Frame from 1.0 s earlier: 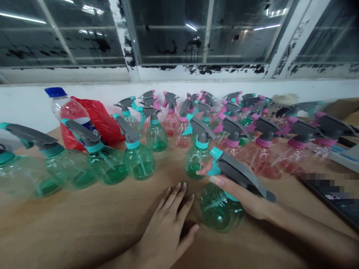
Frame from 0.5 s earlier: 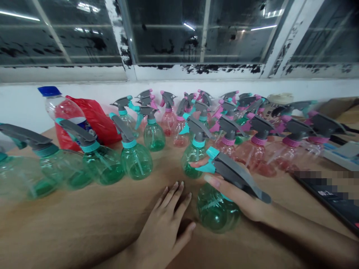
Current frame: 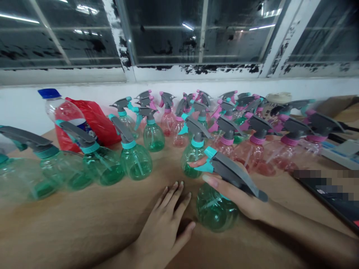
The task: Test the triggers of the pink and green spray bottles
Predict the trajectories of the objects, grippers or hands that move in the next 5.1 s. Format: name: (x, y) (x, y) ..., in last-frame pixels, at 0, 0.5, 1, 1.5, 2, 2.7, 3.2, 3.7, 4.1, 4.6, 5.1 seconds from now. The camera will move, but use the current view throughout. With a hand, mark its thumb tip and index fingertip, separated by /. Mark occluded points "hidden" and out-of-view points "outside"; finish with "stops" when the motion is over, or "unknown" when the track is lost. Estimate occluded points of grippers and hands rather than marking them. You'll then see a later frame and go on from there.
right hand: (204, 180)/(194, 167) (205, 181)/(196, 167) (206, 181)/(197, 176) (205, 180)/(195, 169) (206, 181)/(196, 169) (205, 181)/(199, 175) (206, 181)/(196, 169) stops

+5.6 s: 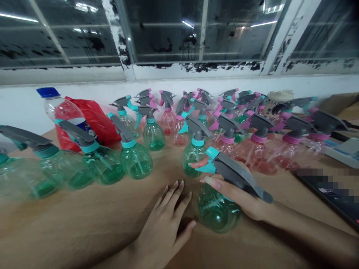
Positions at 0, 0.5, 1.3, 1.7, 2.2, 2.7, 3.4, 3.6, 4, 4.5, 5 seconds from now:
green spray bottle: (221, 198) (221, 198) (217, 200) (192, 199) (183, 186) (169, 168) (165, 152) (164, 153) (162, 150) stops
left hand: (191, 222)/(191, 194) (191, 221)/(192, 194) (195, 230)/(193, 190) (197, 226)/(181, 181) (188, 217)/(173, 177) (156, 226)/(151, 193) (162, 234)/(161, 206) (161, 234)/(161, 206) (160, 231)/(163, 210) (153, 227)/(159, 212) (152, 226)/(158, 209)
right hand: (206, 183)/(196, 170) (207, 182)/(197, 171) (205, 184)/(194, 168) (174, 190)/(196, 191) (175, 217)/(186, 176) (160, 179)/(170, 154) (156, 157)/(166, 139) (155, 160)/(169, 136) (204, 161)/(207, 156) (187, 156)/(198, 145) (186, 156)/(197, 146)

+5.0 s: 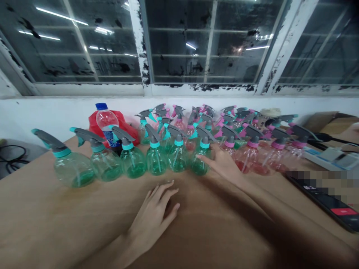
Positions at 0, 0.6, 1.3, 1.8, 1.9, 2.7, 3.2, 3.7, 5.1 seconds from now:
green spray bottle: (202, 155) (237, 199) (258, 199) (240, 179) stops
left hand: (175, 204)/(178, 193) (237, 224)/(225, 183) (253, 229)/(240, 182) (217, 214)/(213, 187) (217, 212)/(213, 188) (216, 209)/(213, 187) stops
right hand: (199, 154)/(206, 148) (237, 209)/(236, 185) (253, 177)/(244, 167) (229, 164)/(223, 159) (227, 162)/(220, 157) stops

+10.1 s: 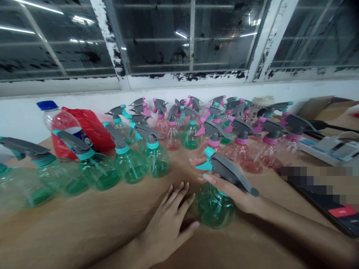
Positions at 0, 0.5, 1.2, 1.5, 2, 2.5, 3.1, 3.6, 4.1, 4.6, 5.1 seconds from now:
green spray bottle: (217, 197) (217, 197) (213, 198) (215, 196) (203, 180) (185, 158) (182, 152) stops
pink spray bottle: (213, 146) (213, 146) (213, 146) (213, 146) (213, 146) (213, 146) (213, 146) (213, 146) (214, 157) (242, 216) (265, 225)
right hand: (205, 179)/(197, 164) (205, 180)/(198, 167) (201, 187)/(205, 179) (212, 215)/(215, 182) (200, 197)/(208, 167) (181, 168)/(191, 148) (178, 161)/(188, 140) (219, 153)/(222, 144) (211, 161)/(220, 147) (262, 244)/(245, 193) (254, 201)/(242, 191)

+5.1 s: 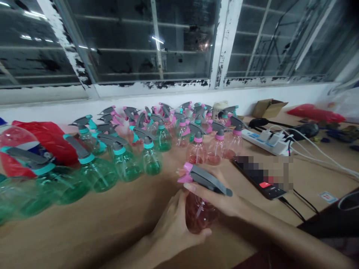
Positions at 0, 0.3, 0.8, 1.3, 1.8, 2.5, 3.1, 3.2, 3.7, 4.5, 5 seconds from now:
pink spray bottle: (201, 204) (193, 194) (178, 173) stops
left hand: (203, 227)/(196, 187) (192, 225)/(185, 182) (173, 215)/(173, 185) (173, 214)/(171, 186) (174, 213)/(172, 187) stops
right hand: (187, 187)/(184, 182) (183, 179)/(180, 179) (179, 167)/(182, 166) (174, 164)/(170, 166) (170, 166)/(165, 160) (170, 168)/(164, 158) (170, 166)/(166, 164) (170, 166)/(166, 164) (172, 163)/(171, 164) (173, 163)/(170, 155) (172, 163)/(169, 154)

